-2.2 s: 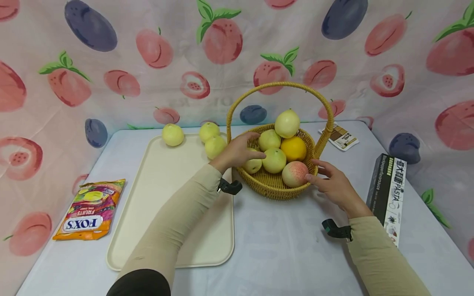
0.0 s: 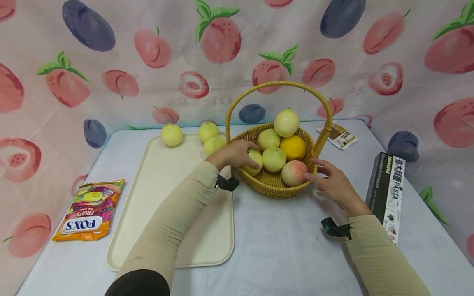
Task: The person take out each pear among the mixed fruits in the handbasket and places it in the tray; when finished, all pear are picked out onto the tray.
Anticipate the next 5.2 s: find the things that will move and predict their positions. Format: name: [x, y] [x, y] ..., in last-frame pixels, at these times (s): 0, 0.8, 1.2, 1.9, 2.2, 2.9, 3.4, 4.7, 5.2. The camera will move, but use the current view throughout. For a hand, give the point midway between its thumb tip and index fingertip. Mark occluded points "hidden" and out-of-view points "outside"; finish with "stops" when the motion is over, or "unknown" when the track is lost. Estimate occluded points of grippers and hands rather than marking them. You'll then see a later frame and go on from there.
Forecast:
pale yellow pear: [252, 162] [252, 162] [249, 156] [242, 158] [242, 157] [214, 161] [184, 161] [171, 155] [171, 154]
left hand: [261, 158] [263, 159] [260, 154] [253, 153] [251, 155] [221, 158] [191, 157] [174, 150] [172, 148]

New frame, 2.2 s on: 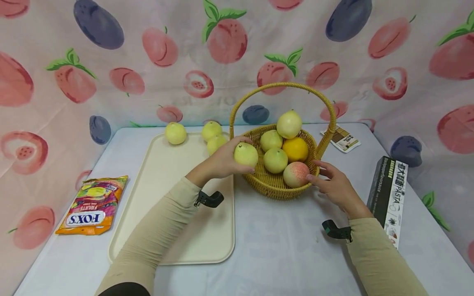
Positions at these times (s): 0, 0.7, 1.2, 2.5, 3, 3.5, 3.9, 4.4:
pale yellow pear: [246, 157] [218, 159] [188, 159] [175, 153] stops
left hand: [254, 155] [224, 157] [195, 155] [178, 148] [176, 146] [175, 145] stops

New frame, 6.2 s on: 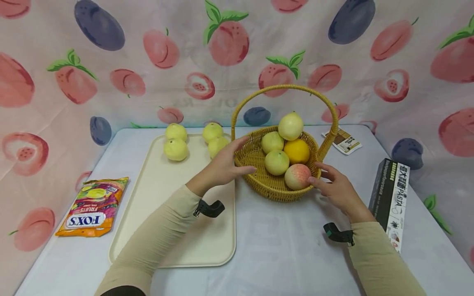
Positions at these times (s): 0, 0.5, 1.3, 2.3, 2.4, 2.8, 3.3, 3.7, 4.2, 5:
yellow-green pear: [276, 163] [276, 163] [276, 163] [277, 163] [277, 163] [275, 166] [276, 163] [273, 156] [253, 155] [216, 157]
left hand: [254, 152] [274, 154] [283, 155] [284, 161] [283, 162] [283, 164] [283, 159] [280, 154] [258, 153] [222, 155]

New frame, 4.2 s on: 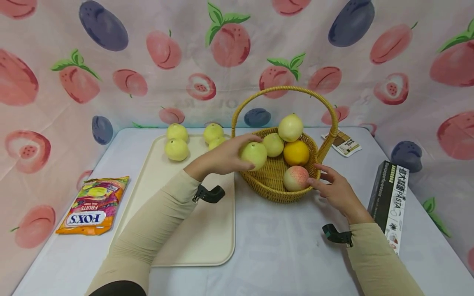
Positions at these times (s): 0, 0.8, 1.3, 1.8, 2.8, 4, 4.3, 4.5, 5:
yellow-green pear: [253, 155] [217, 157] [212, 165] [212, 168] [216, 168] [223, 167] stops
left hand: [259, 153] [222, 155] [217, 162] [217, 164] [219, 163] [225, 162] [224, 159] [227, 154] [264, 144]

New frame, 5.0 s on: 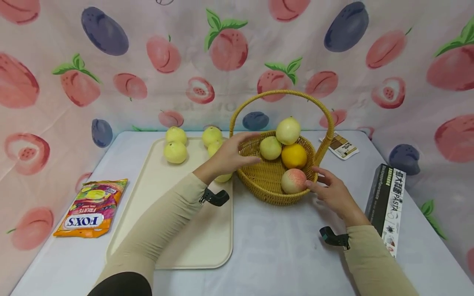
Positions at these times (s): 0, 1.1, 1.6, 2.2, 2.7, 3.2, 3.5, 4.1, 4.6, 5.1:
large pale yellow pear: [288, 131] [290, 130] [290, 129] [286, 122] [283, 127] [277, 137] [270, 143] [250, 152] [215, 164] [183, 170]
left hand: [261, 146] [296, 126] [294, 126] [288, 120] [285, 127] [279, 133] [273, 140] [253, 149] [217, 160] [187, 165]

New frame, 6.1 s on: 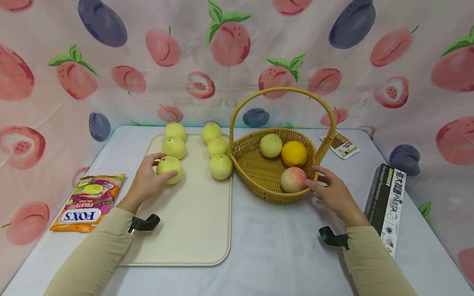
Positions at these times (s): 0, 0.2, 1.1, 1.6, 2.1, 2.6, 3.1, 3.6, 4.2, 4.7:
left hand: [172, 163] [172, 163] [172, 159] [169, 155] [168, 141] [206, 148] [242, 154] [266, 142] [278, 137] [280, 140]

